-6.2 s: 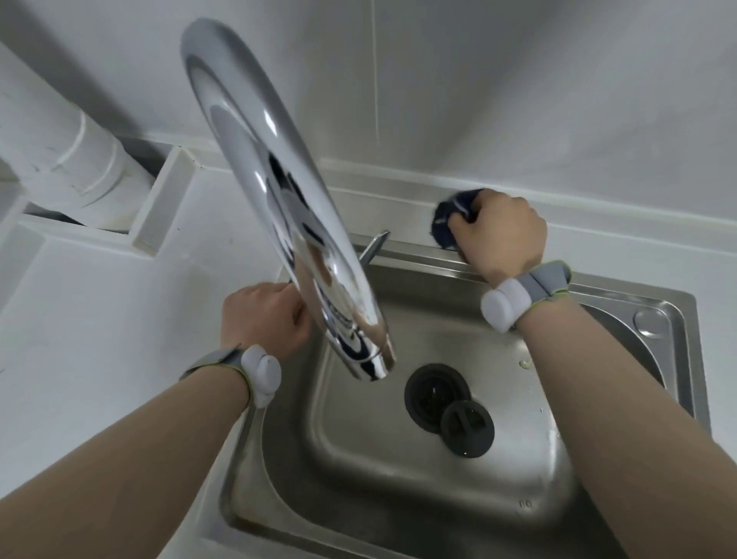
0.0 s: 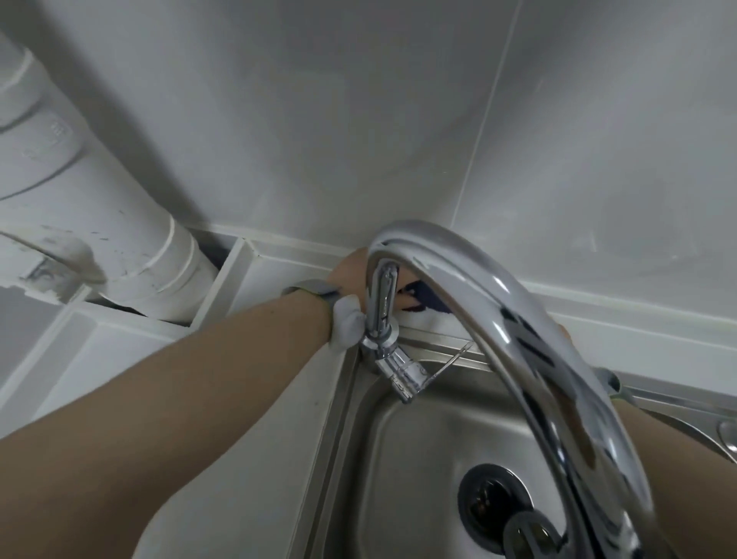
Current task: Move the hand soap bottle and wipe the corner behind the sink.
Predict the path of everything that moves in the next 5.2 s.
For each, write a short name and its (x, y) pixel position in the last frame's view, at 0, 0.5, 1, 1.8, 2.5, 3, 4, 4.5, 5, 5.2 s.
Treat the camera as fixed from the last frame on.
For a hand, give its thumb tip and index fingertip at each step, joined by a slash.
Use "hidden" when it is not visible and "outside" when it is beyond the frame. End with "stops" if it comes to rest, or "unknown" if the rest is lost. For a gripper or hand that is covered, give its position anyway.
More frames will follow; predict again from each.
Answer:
dark blue rag: hidden (371, 275) (373, 280) (369, 277) (359, 281) (291, 260) (337, 251) (276, 238) (275, 260) (263, 304)

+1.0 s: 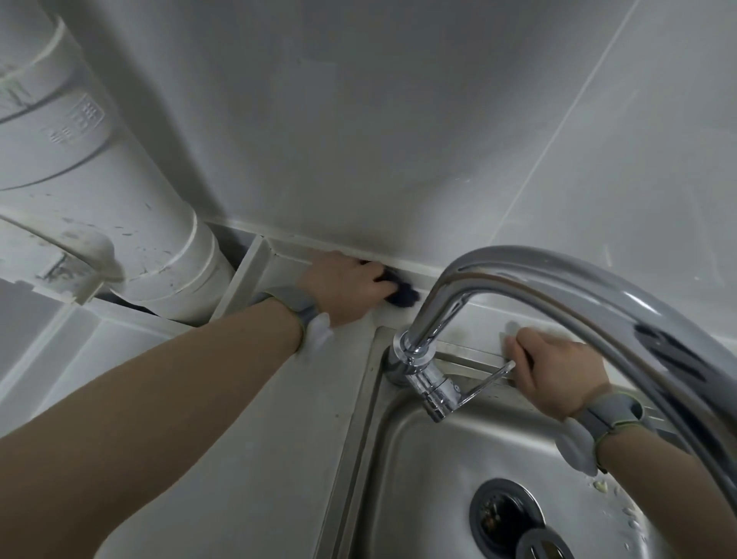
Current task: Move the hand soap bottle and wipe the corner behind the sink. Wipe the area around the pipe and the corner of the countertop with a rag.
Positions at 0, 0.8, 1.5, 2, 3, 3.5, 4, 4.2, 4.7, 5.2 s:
dark blue rag: (396, 288) (394, 286) (382, 289) (310, 263) (362, 256) (296, 239) (295, 263) (281, 309) (283, 300) (278, 371)
left hand: (369, 286)/(373, 286) (390, 291)/(388, 296) (373, 293)/(371, 290) (303, 263)/(285, 267) (349, 264)/(349, 253) (280, 248)/(278, 241) (278, 279)/(271, 280) (251, 328)/(265, 323) (263, 309)/(259, 309) (265, 386)/(258, 371)
right hand: (511, 357)/(516, 342) (497, 340)/(508, 353) (453, 308)/(459, 305) (452, 307)/(458, 315) (450, 315)/(459, 316) (447, 308)/(460, 314) (453, 310)/(456, 311) (460, 307)/(461, 312) (452, 317)/(463, 328) (464, 430)/(476, 433)

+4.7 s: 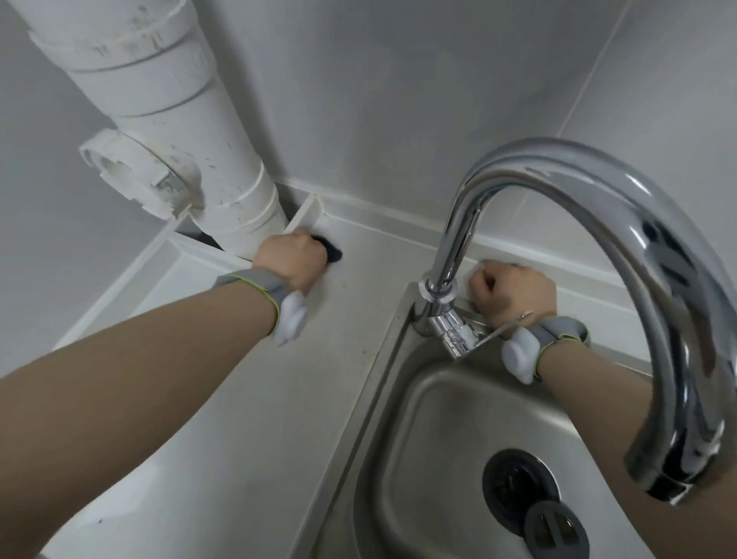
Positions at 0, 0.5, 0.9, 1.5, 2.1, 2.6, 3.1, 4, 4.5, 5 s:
dark blue rag: (327, 249) (317, 307) (309, 324) (334, 285) (259, 328) (318, 215) (270, 281) (288, 265) (298, 187) (296, 210)
left hand: (309, 253)/(306, 255) (305, 316)/(300, 307) (302, 330)/(314, 314) (194, 329)/(201, 330) (184, 316)/(194, 317) (168, 288)/(177, 290) (165, 302)/(174, 300) (157, 300)/(169, 304) (140, 303)/(155, 306) (137, 314)/(151, 316)
right hand: (484, 283)/(494, 294) (481, 380)/(492, 383) (310, 347)/(316, 322) (330, 294)/(339, 288) (257, 343)/(265, 326) (316, 221)/(318, 218) (271, 280)/(265, 293) (294, 266)/(293, 276) (288, 191)/(286, 200) (287, 203)/(298, 210)

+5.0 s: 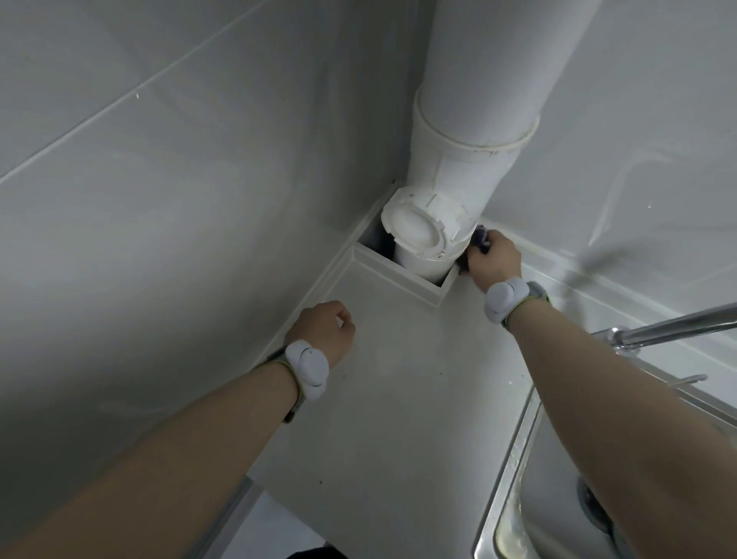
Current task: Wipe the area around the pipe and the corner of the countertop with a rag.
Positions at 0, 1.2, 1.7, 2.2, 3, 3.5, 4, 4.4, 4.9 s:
dark blue rag: (476, 244) (477, 240) (450, 300) (479, 246) (366, 284) (362, 260) (454, 309) (359, 300) (424, 323)
left hand: (346, 318)/(351, 319) (376, 317)/(379, 325) (402, 322)/(403, 328) (384, 346)/(389, 348) (374, 354)/(379, 354) (315, 343)/(324, 341) (349, 351)/(353, 350) (336, 369)/(343, 369) (344, 358)/(349, 355)
right hand: (473, 239)/(472, 243) (476, 242)/(475, 243) (450, 305)/(453, 298) (479, 239)/(480, 244) (383, 292)/(371, 276) (362, 283)/(358, 279) (450, 330)/(444, 322) (376, 311)/(361, 295) (447, 337)/(444, 316)

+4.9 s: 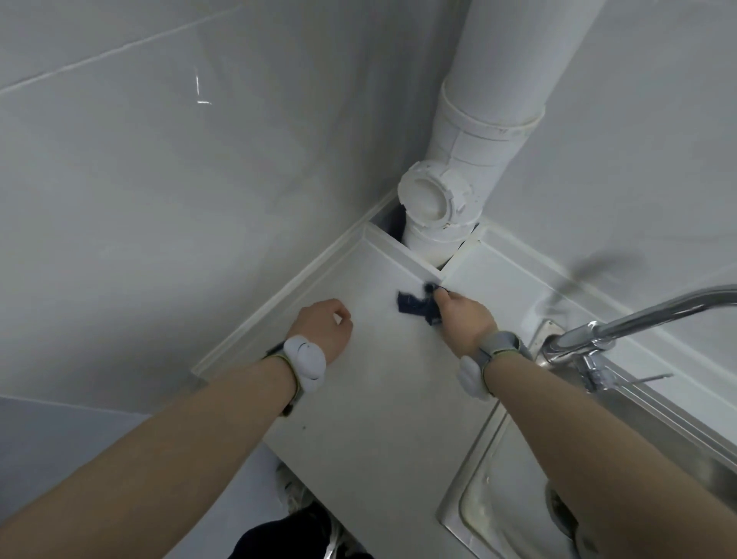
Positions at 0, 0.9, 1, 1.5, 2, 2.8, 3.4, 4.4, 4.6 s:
dark blue rag: (420, 303) (455, 301) (445, 290) (392, 270) (349, 228) (363, 237) (299, 297) (314, 283) (317, 275)
left hand: (343, 317)/(348, 317) (365, 310)/(355, 319) (365, 315)/(356, 322) (340, 325)/(344, 329) (311, 313)/(318, 318) (314, 331)/(318, 334) (279, 299)/(277, 316) (253, 295)/(254, 323) (280, 274)/(276, 298)
right hand: (440, 318)/(440, 299) (457, 303)/(473, 300) (445, 289)/(457, 288) (392, 270)/(396, 262) (352, 236)/(355, 226) (369, 240)/(373, 245) (301, 302)/(302, 310) (307, 297)/(308, 296) (260, 346)/(264, 337)

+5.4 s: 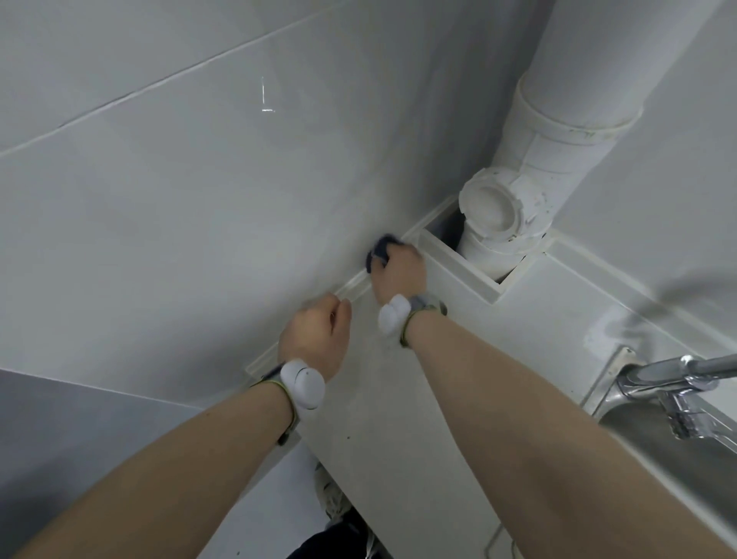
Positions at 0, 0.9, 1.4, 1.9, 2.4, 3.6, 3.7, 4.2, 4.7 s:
dark blue rag: (382, 251) (360, 279) (347, 295) (354, 298) (360, 301) (435, 284) (418, 269) (435, 289) (525, 291)
left hand: (343, 301)/(333, 327) (333, 292)/(321, 312) (323, 303)/(320, 332) (341, 296)/(323, 331) (345, 286)/(330, 319) (388, 292)/(370, 323) (387, 287)/(368, 317) (391, 273)/(375, 302) (395, 276)/(378, 307)
right hand: (379, 256)/(380, 264) (306, 333)/(310, 311) (329, 297)/(334, 306) unknown

